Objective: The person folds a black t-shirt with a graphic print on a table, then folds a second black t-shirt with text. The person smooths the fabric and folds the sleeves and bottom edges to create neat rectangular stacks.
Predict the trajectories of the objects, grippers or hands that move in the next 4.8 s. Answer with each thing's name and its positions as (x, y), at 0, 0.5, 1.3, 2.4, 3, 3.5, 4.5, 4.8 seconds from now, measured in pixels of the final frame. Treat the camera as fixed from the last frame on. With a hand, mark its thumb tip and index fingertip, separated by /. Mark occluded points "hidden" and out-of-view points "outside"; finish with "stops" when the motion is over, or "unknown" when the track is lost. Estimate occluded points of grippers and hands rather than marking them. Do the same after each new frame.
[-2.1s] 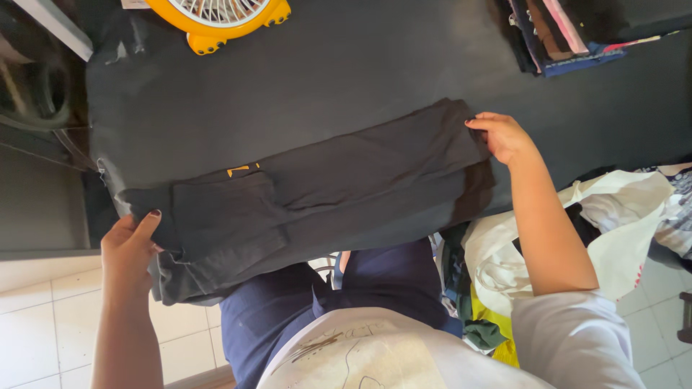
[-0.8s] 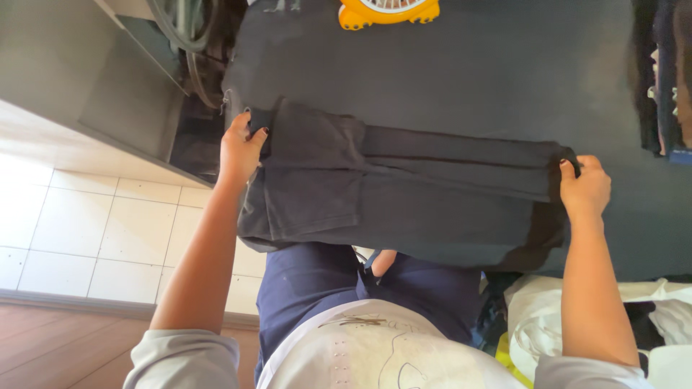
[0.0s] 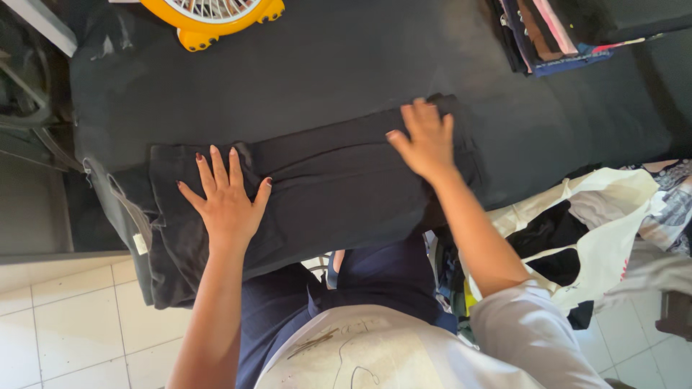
left hand: (268, 183)/(229, 153) (298, 165)/(303, 146) (316, 159)/(303, 124) (321, 164)/(304, 122) (319, 163)/(302, 120) (319, 162)/(302, 119) (223, 150)/(212, 131) (160, 215)/(152, 214)
right hand: (393, 137)/(408, 108) (366, 174)/(364, 169) (311, 197)/(307, 193) (388, 172)/(384, 165) (435, 161)/(432, 155) (458, 159)/(455, 155) (428, 134)/(441, 114) (350, 157)/(345, 151)

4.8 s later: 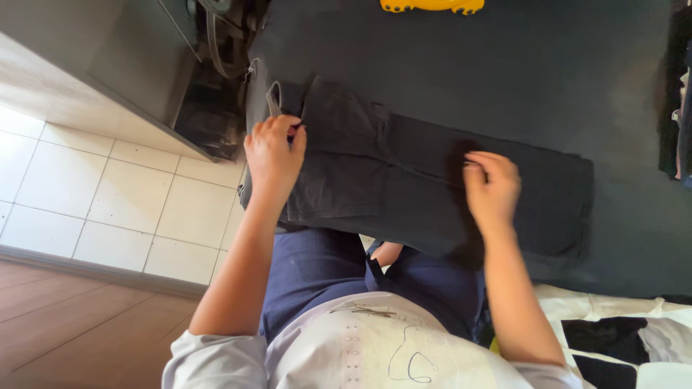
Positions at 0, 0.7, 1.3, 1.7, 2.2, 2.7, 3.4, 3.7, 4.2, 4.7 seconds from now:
black t-shirt with yellow TRISMA TEAM text: (427, 182) (427, 183) (433, 181) (435, 183) (436, 184) (434, 187) (433, 191) (433, 191) (433, 191) (411, 186)
left hand: (301, 128)/(295, 124) (301, 142)/(301, 142) (295, 147)/(292, 145) (291, 161)/(289, 159) (296, 151)/(289, 155) (286, 155)/(282, 152) (333, 122)/(311, 92) (337, 123)/(309, 87) (364, 130)/(341, 91) (389, 145)/(375, 109)
right hand: (474, 168)/(473, 161) (392, 142)/(394, 134) (395, 140)/(397, 134) (398, 142)/(399, 132) (398, 143)/(401, 130) (391, 148)/(399, 130) (350, 167)/(370, 132) (395, 170)/(422, 141) (530, 180)/(560, 170) (567, 165)/(586, 163)

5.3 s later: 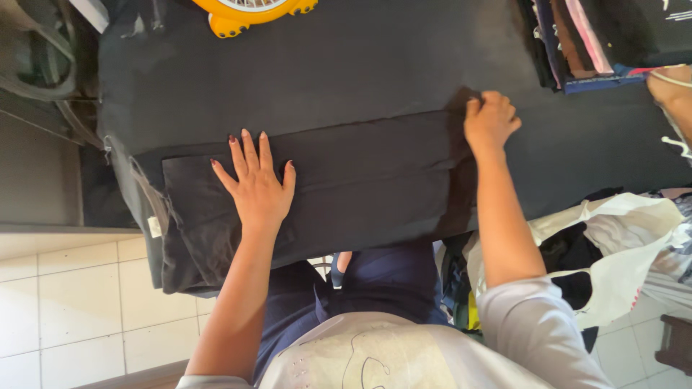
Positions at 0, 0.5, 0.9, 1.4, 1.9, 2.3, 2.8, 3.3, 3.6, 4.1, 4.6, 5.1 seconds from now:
black t-shirt with yellow TRISMA TEAM text: (322, 190) (319, 191) (319, 191) (319, 191) (319, 191) (326, 187) (321, 195) (266, 203) (263, 201) (265, 197) (253, 207) (253, 207)
left hand: (288, 164)/(258, 135) (287, 161)/(259, 132) (282, 159)/(252, 130) (337, 212)/(307, 180) (217, 212)/(183, 188) (201, 223)/(169, 202) (198, 240)/(163, 223) (201, 224)/(182, 207) (204, 223)/(182, 210) (170, 241)/(161, 244) (237, 205)/(215, 182) (203, 174)/(168, 153)
right hand: (474, 100)/(483, 96) (455, 126)/(471, 108) (457, 141)/(473, 120) (458, 146)/(472, 126) (460, 147)/(475, 127) (466, 150)/(490, 137) (451, 145)/(455, 126) (298, 204)/(284, 177) (354, 186)/(349, 167) (360, 190)/(355, 178) (304, 177)/(298, 157) (272, 187)/(279, 153)

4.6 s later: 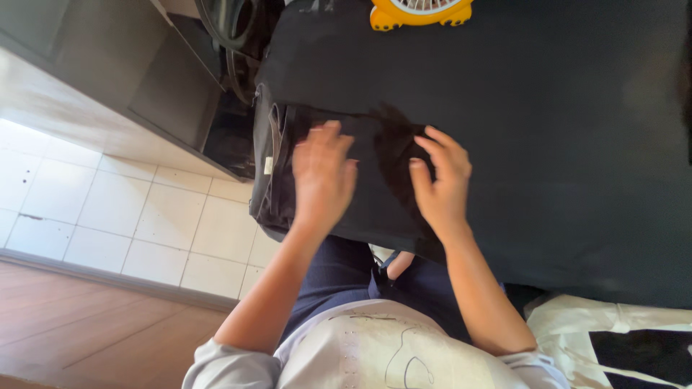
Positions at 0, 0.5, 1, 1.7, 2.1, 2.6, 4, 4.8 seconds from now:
black t-shirt with yellow TRISMA TEAM text: (351, 178) (351, 178) (351, 178) (355, 170) (367, 172) (364, 176) (364, 176) (454, 178)
left hand: (348, 167)/(342, 140) (327, 133)/(307, 105) (329, 136)/(315, 112) (304, 178)/(298, 150) (311, 186)/(304, 153) (310, 190)/(293, 156) (372, 186)/(383, 165) (424, 176)/(427, 144)
right hand: (416, 166)/(420, 146) (378, 166)/(395, 140) (397, 226)/(415, 193) (439, 182)/(448, 180) (448, 174)/(454, 160) (486, 196)/(476, 198) (426, 190)/(432, 165) (567, 160)/(581, 156)

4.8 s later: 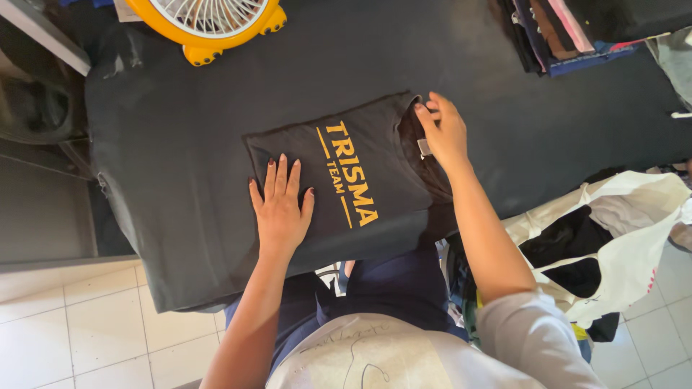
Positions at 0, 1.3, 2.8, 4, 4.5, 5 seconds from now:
black t-shirt with yellow TRISMA TEAM text: (344, 173) (345, 167) (361, 198) (358, 178) (385, 177) hidden
left hand: (309, 193)/(294, 163) (309, 189)/(294, 159) (305, 189)/(289, 167) (356, 270)/(364, 243) (277, 209)/(268, 193) (269, 208)/(262, 194)
right hand: (423, 112)/(434, 100) (369, 178)/(376, 143) (343, 271)/(341, 255) (465, 156)/(460, 152) (478, 154)/(486, 170) unknown

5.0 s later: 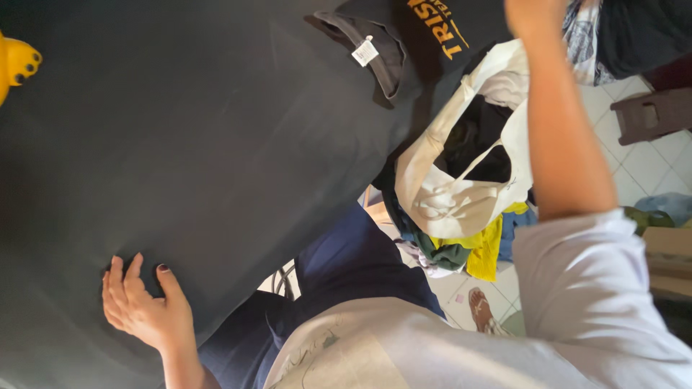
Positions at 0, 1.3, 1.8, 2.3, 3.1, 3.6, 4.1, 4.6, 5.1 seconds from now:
faded dark gray t-shirt: (478, 138) (438, 99) (221, 224) (226, 204) (201, 246) (218, 245) outside (108, 277) (108, 277)
left hand: (159, 271)/(141, 263) (173, 265)/(153, 256) (169, 284)/(142, 265) (262, 283)/(230, 255) (97, 364)/(77, 362) (154, 352)/(143, 339) outside (182, 364)/(163, 349) (195, 314)/(169, 303)

